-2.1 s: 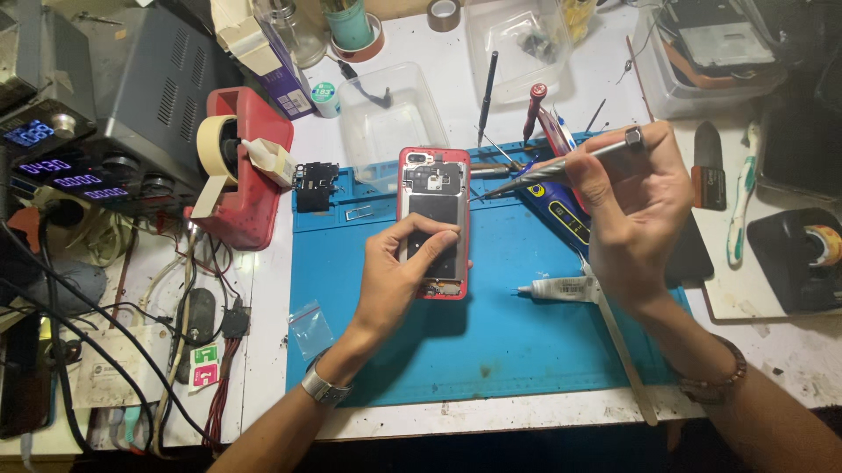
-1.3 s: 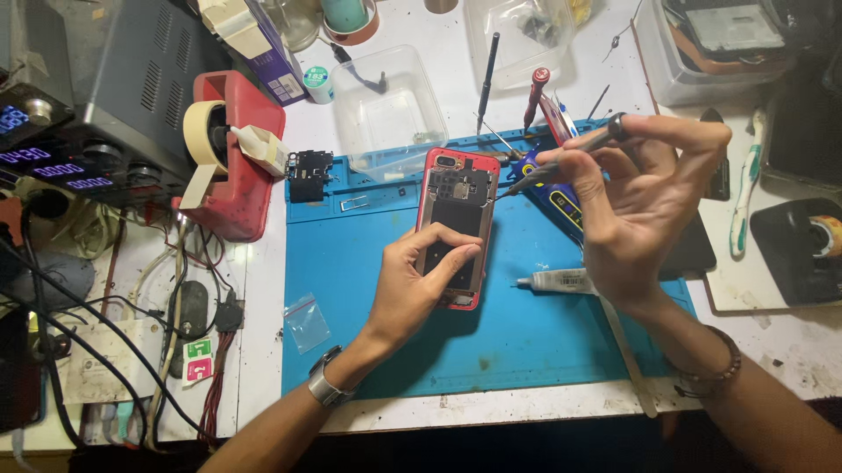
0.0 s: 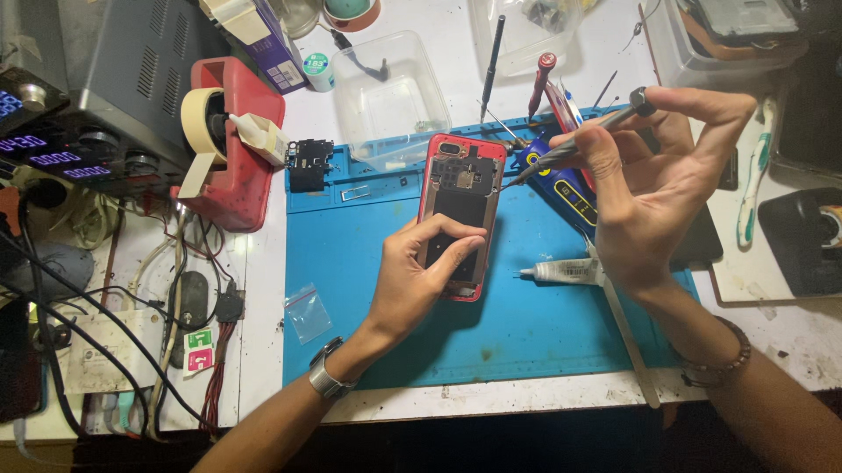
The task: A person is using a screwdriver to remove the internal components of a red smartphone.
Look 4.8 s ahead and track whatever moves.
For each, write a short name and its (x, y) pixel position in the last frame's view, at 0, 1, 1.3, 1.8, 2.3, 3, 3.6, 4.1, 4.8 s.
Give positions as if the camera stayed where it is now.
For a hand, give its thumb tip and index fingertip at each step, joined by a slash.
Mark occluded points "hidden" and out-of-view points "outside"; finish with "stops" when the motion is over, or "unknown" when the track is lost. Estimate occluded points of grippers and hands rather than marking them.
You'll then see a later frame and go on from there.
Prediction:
silver precision screwdriver: (578, 142) (582, 134) (577, 135) (579, 135) (576, 137) (581, 136) (573, 175) (558, 184) (550, 181)
right hand: (588, 120)/(653, 105) (595, 105)/(664, 84) (598, 103)/(650, 87) (602, 101)/(654, 88) (601, 101)/(654, 91) (602, 106)/(668, 93) (572, 183)/(642, 178) (567, 181)/(626, 181) (570, 182)/(614, 177)

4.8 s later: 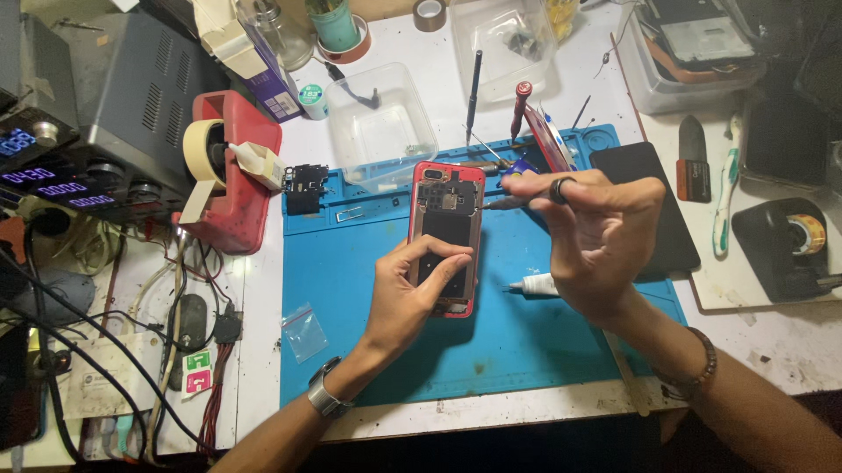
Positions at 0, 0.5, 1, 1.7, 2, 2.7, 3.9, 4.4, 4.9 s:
opened red smartphone: (445, 239) (445, 238) (434, 232) (425, 223) (419, 221) (420, 220) (433, 229) stops
silver precision screwdriver: (524, 200) (519, 193) (511, 184) (520, 184) (520, 183) (508, 196) (511, 211) (505, 224) (510, 229)
left hand: (466, 257)/(470, 259) (464, 253)/(468, 256) (451, 243)/(453, 244) (450, 242)/(447, 240) (441, 236)/(442, 233) (437, 234)/(444, 227) (430, 228)/(446, 228) stops
right hand: (543, 199)/(580, 195) (537, 191)/(568, 188) (520, 193)/(567, 173) (530, 180)/(586, 156) (533, 178)/(592, 158) (519, 193)/(574, 171) (519, 212)/(586, 202) (513, 228)/(577, 221) (521, 226)/(586, 228)

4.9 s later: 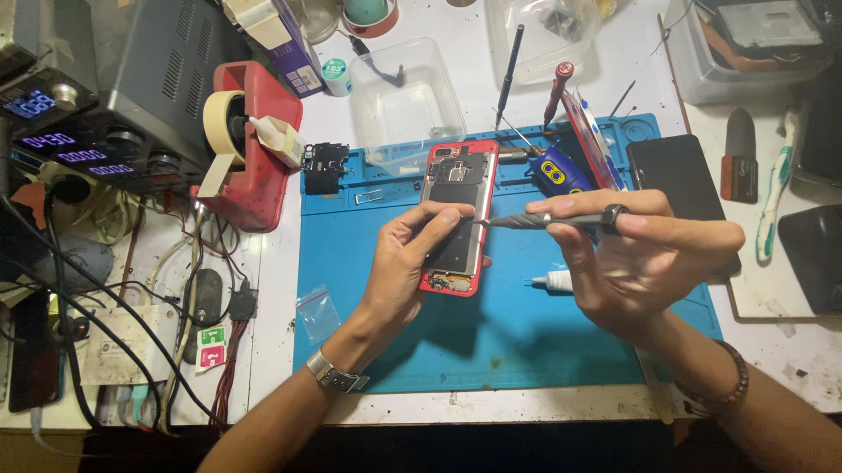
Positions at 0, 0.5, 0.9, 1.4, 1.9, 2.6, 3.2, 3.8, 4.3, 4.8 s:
opened red smartphone: (458, 218) (463, 223) (472, 224) (485, 240) (507, 257) (506, 259) (508, 260) (505, 257) (481, 230) (483, 232)
silver precision screwdriver: (550, 221) (551, 217) (565, 193) (612, 185) (587, 178) (580, 182) (594, 192) (575, 167) (564, 188) (555, 195)
left hand: (453, 214)/(470, 215) (459, 221)/(475, 222) (478, 236)/(484, 240) (489, 244)/(496, 251) (510, 269)/(515, 274) (509, 270)/(515, 277) (517, 281)/(519, 280) (514, 278)/(513, 278) (469, 224)/(482, 239) (470, 230)/(477, 247)
right hand: (561, 219)/(640, 225) (563, 216)/(640, 223) (576, 183)/(663, 168) (617, 183)/(698, 192) (597, 182)/(663, 186) (591, 185)/(644, 192) (584, 184)/(681, 193) (587, 175)/(641, 166) (594, 184)/(656, 163) (579, 190)/(651, 163)

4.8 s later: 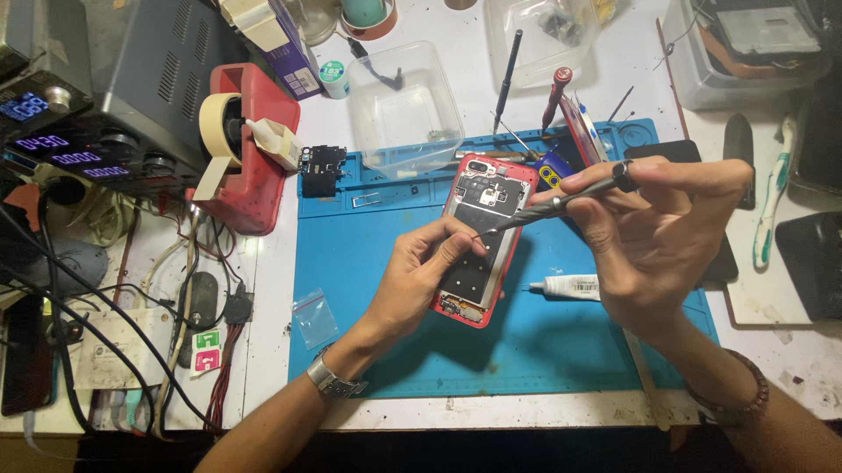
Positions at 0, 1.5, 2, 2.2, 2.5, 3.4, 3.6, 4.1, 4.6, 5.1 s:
opened red smartphone: (483, 239) (470, 252) (473, 260) (476, 259) (477, 270) (468, 263) (431, 222) (364, 175) (391, 205) (412, 217)
silver precision screwdriver: (555, 205) (557, 216) (538, 229) (546, 238) (527, 224) (513, 202) (543, 162) (499, 169) (507, 169) (515, 172)
left hand: (470, 237)/(476, 254) (473, 237)/(458, 230) (478, 246)/(470, 229) (480, 247)/(469, 235) (483, 254)/(469, 244) (471, 245)/(455, 243) (432, 208)/(413, 205) (357, 161)/(335, 117) (412, 200)/(416, 186) (441, 223)/(440, 201)
right hand: (580, 201)/(653, 175) (569, 216)/(621, 215) (545, 232)/(594, 235) (535, 250)/(608, 243) (526, 248)/(579, 214) (520, 212)/(553, 188) (558, 159)/(565, 138) (491, 176)/(492, 160) (516, 164)/(521, 155) (536, 164)/(539, 155)

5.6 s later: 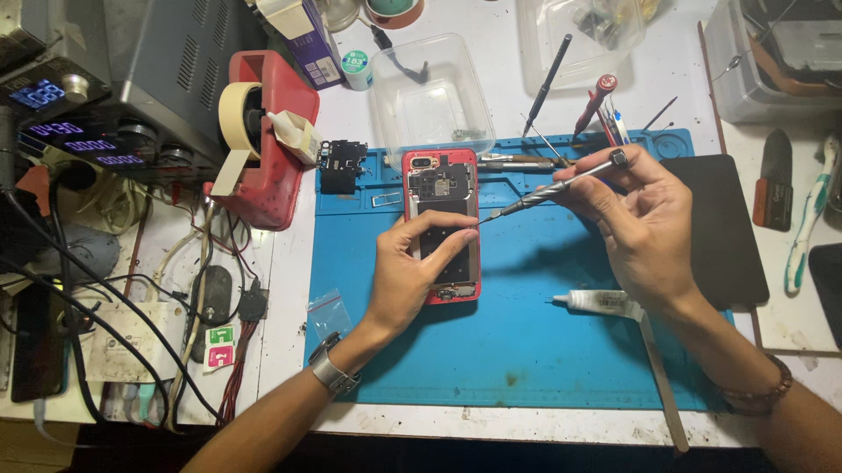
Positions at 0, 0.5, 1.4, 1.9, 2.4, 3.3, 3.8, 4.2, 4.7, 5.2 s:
opened red smartphone: (441, 226) (444, 227) (454, 234) (458, 238) (485, 260) (489, 262) (495, 265) (486, 255) (471, 243) (465, 239)
silver precision screwdriver: (555, 189) (557, 189) (557, 225) (569, 219) (606, 206) (601, 218) (609, 208) (600, 196) (581, 220) (580, 218)
left hand: (470, 234)/(474, 225) (468, 233)/(471, 227) (478, 244)/(480, 241) (478, 239)/(478, 242) (497, 263)/(494, 265) (503, 271)/(498, 275) (508, 278)/(505, 279) (502, 267)/(499, 267) (494, 254)/(495, 250) (490, 249)/(494, 240)
right hand: (579, 180)/(580, 171) (584, 182)/(587, 174) (562, 230)/(582, 215) (574, 229)/(604, 215) (614, 203)/(678, 204) (575, 257)/(666, 228) (608, 228)/(670, 211) (607, 204)/(657, 198) (588, 226)/(650, 195) (593, 218)/(662, 195)

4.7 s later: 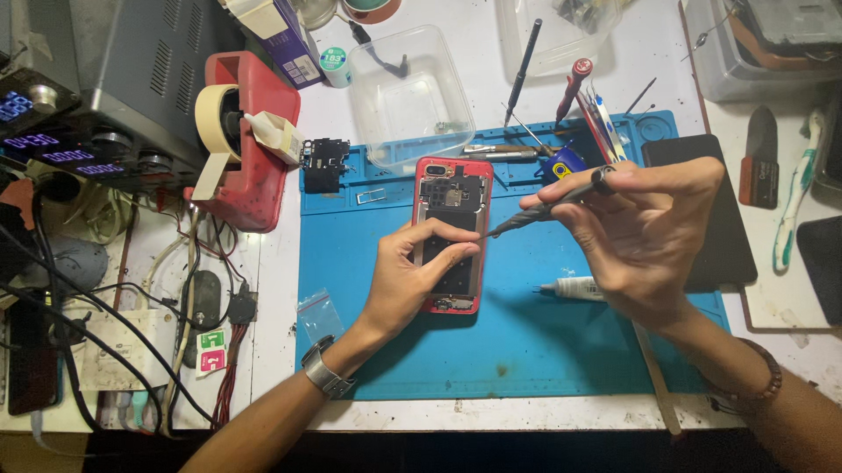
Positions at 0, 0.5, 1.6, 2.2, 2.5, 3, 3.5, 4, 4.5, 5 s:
opened red smartphone: (451, 235) (445, 232) (456, 242) (476, 259) (481, 262) (483, 261) (470, 247) (454, 238) stops
silver precision screwdriver: (553, 206) (552, 205) (568, 215) (559, 216) (571, 221) (576, 220) (582, 195) (552, 208) stops
left hand: (474, 245)/(475, 242) (470, 241)/(474, 231) (465, 237)/(474, 241) (487, 262)/(491, 267) (492, 269)/(496, 275) (503, 286)/(494, 281) (488, 266)/(479, 261) (476, 253)/(467, 247) (476, 252)/(469, 246) (473, 248)/(478, 241)
right hand: (562, 212)/(617, 177) (566, 204)/(629, 177) (570, 209)/(658, 199) (566, 228)/(622, 230) (559, 227)/(644, 229) (560, 233)/(647, 220) (575, 201)/(658, 195) (564, 209)/(623, 183) (562, 212)/(626, 185) (567, 208)/(634, 183)

